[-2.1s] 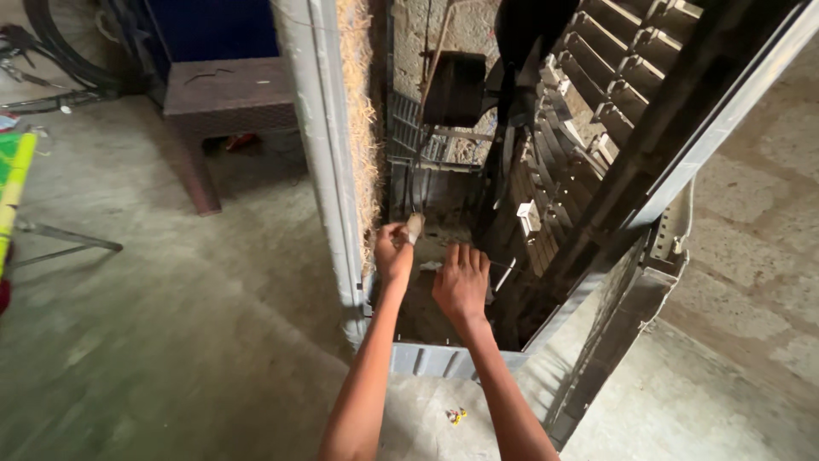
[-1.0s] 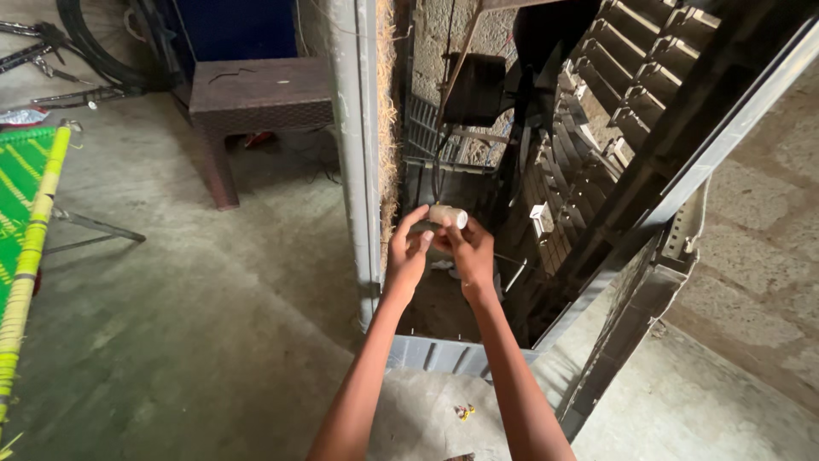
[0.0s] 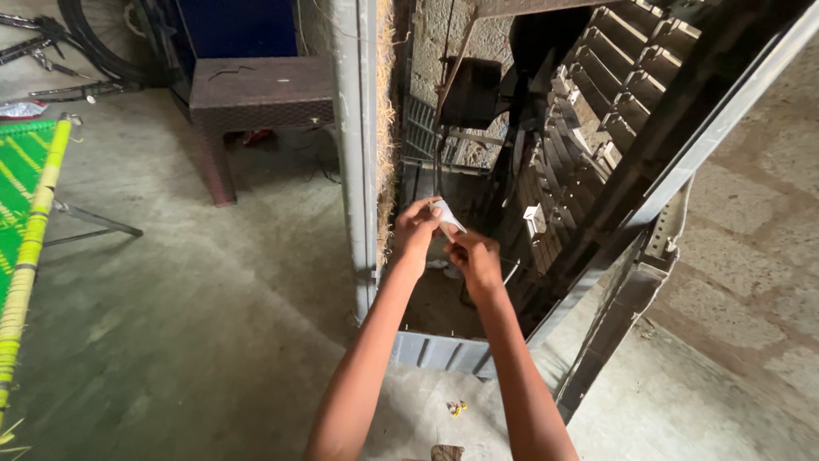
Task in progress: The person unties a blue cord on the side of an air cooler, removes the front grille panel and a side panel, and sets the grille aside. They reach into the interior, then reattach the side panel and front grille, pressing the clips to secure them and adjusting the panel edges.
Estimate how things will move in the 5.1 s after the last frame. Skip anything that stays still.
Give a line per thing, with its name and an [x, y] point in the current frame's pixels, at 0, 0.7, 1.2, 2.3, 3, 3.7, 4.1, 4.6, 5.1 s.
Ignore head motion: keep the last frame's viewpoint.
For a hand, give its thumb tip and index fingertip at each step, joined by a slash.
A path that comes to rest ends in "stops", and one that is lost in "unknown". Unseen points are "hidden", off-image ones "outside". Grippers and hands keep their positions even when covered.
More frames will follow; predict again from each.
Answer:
small white plastic float: [445, 216] [434, 209] [442, 210] [454, 208] [453, 210] [441, 216] [441, 220] [423, 226] [425, 219]
left hand: [444, 206]/[442, 194] [426, 193]/[432, 189] [440, 194]/[441, 192] [436, 192]/[440, 197] [436, 194]/[439, 190] [445, 220]/[434, 199] [456, 224]/[440, 202] [432, 225]/[417, 200] [446, 234]/[442, 221]
right hand: [453, 229]/[445, 235] [453, 239]/[458, 231] [449, 244]/[447, 240] [470, 206]/[466, 200] [459, 207]/[467, 199] [452, 229]/[452, 216] [452, 234]/[450, 220] [459, 246]/[451, 233] [514, 232]/[501, 219]

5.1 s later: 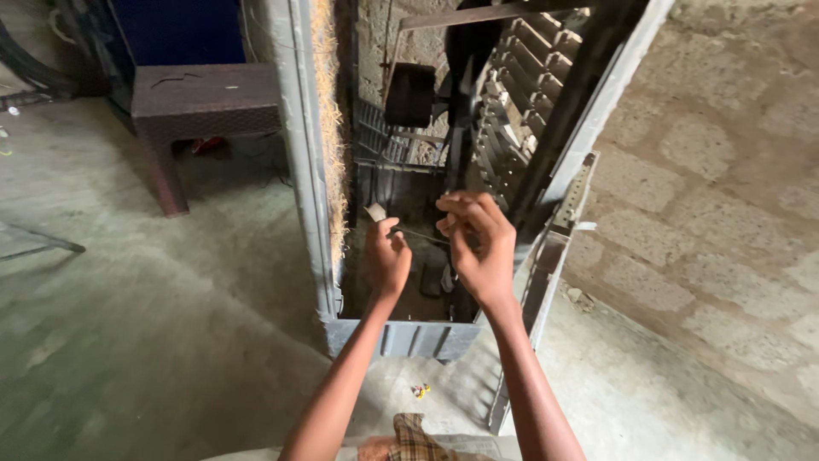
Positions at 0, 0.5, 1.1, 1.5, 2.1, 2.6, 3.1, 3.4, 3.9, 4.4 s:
grey slatted cooler grille panel: [543, 288] [543, 288] [549, 294] [513, 302] [444, 287] [445, 287] [448, 226] [461, 186] [456, 159] [458, 151]
left hand: [399, 227]/[394, 215] [533, 275]/[512, 251] [514, 301]/[509, 291] [456, 274]/[458, 266] [367, 259]/[354, 250] [361, 302]/[358, 303] [343, 266]/[341, 262] [331, 254]/[332, 240] [309, 212]/[310, 197] [320, 202]/[317, 191]
right hand: [454, 217]/[442, 206] [627, 215]/[621, 196] [605, 274]/[631, 256] [575, 281]/[595, 264] [496, 299]/[500, 292] [495, 305]/[497, 296] [514, 270]/[525, 265] [531, 253]/[546, 244] [546, 218]/[562, 209] [539, 218]/[554, 211]

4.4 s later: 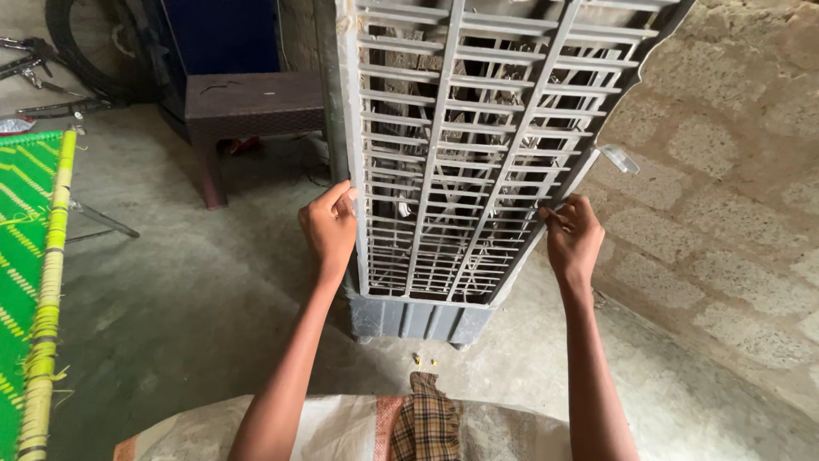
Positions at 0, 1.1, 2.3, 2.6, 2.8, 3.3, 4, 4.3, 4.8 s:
left hand: [349, 190]/[347, 181] [364, 172]/[363, 162] [314, 113]/[307, 96] [360, 164]/[339, 127] [362, 199]/[351, 177] [363, 221]/[359, 216] [355, 226]/[358, 220] [361, 223]/[359, 223] [361, 223]/[359, 222]
right hand: [545, 209]/[559, 202] [545, 210]/[559, 213] [543, 200]/[556, 199] [542, 200]/[554, 200] [541, 202]/[554, 205] [531, 237]/[542, 234] [526, 241]/[535, 239] stops

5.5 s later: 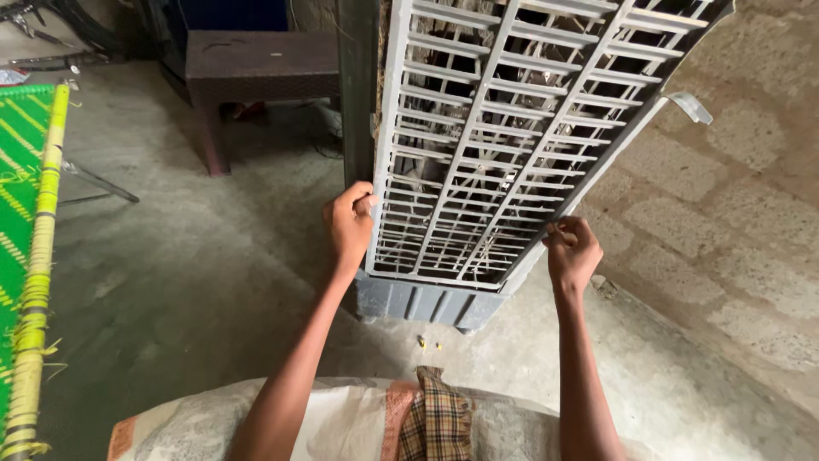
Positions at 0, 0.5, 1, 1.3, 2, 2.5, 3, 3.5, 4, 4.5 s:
grey slatted cooler grille panel: [499, 128] [492, 128] [483, 126] [491, 131] [490, 128] [488, 129] [475, 133] [480, 131] [472, 134] [464, 135]
left hand: [363, 200]/[369, 192] [366, 202]/[371, 196] [363, 202]/[363, 197] [378, 202]/[377, 199] [375, 201]/[366, 204] [376, 194]/[341, 169] [373, 198]/[343, 178] [381, 198]/[341, 176] [375, 200]/[338, 176] [365, 203]/[331, 180]
right hand: [550, 226]/[556, 224] [548, 228]/[555, 224] [538, 229]/[543, 227] [544, 231]/[552, 228] [541, 229]/[549, 227] [542, 229]/[552, 230] [541, 229]/[548, 229] [543, 229]/[549, 232] [537, 229]/[570, 225] [510, 227]/[583, 192]

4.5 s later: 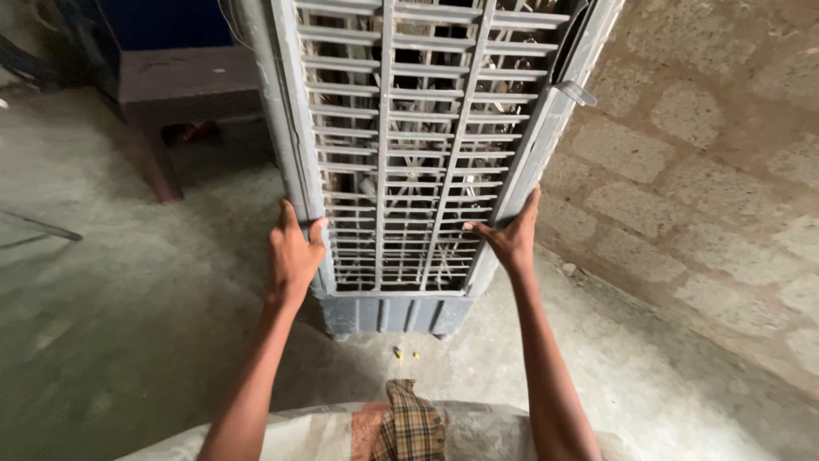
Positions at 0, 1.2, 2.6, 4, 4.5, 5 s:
grey slatted cooler grille panel: [416, 138] [422, 137] [435, 132] [415, 134] [420, 138] [414, 133]
left hand: [322, 218]/[284, 197] [331, 223]/[292, 202] [329, 142]/[274, 87] [306, 143]/[261, 93] [413, 130]/[380, 68] [444, 148]/[426, 80]
right hand: [473, 227]/[541, 184] [480, 228]/[530, 179] [489, 228]/[540, 183] [530, 133]/[588, 88] [527, 132]/[589, 88] [583, 115]/[592, 101]

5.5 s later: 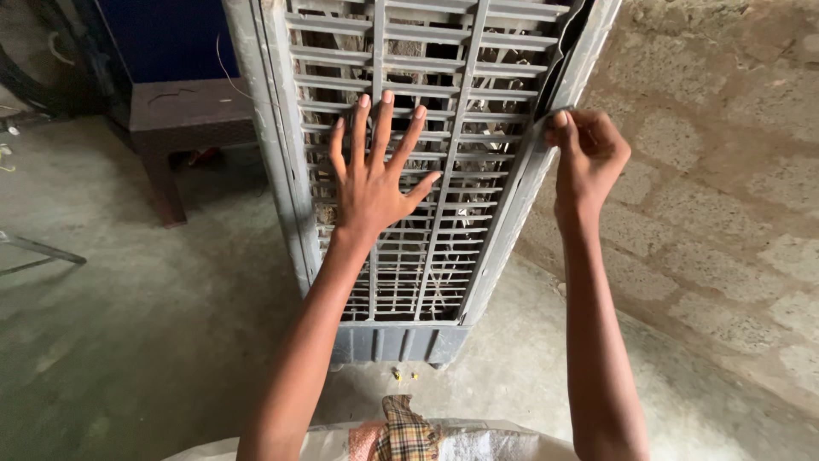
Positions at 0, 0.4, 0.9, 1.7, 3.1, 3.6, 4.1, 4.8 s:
left hand: [440, 171]/[422, 113] [438, 172]/[421, 113] [435, 177]/[417, 114] [435, 171]/[422, 114] [432, 168]/[422, 112] [432, 168]/[422, 111] [435, 165]/[424, 112] [259, 105]/[262, 87]
right hand: [561, 112]/[556, 114] [550, 93]/[568, 111] [547, 91]/[568, 110] [527, 124]/[545, 99] [531, 113]/[577, 93] [541, 115]/[584, 71] [514, 114]/[603, 71] [522, 115]/[601, 77]

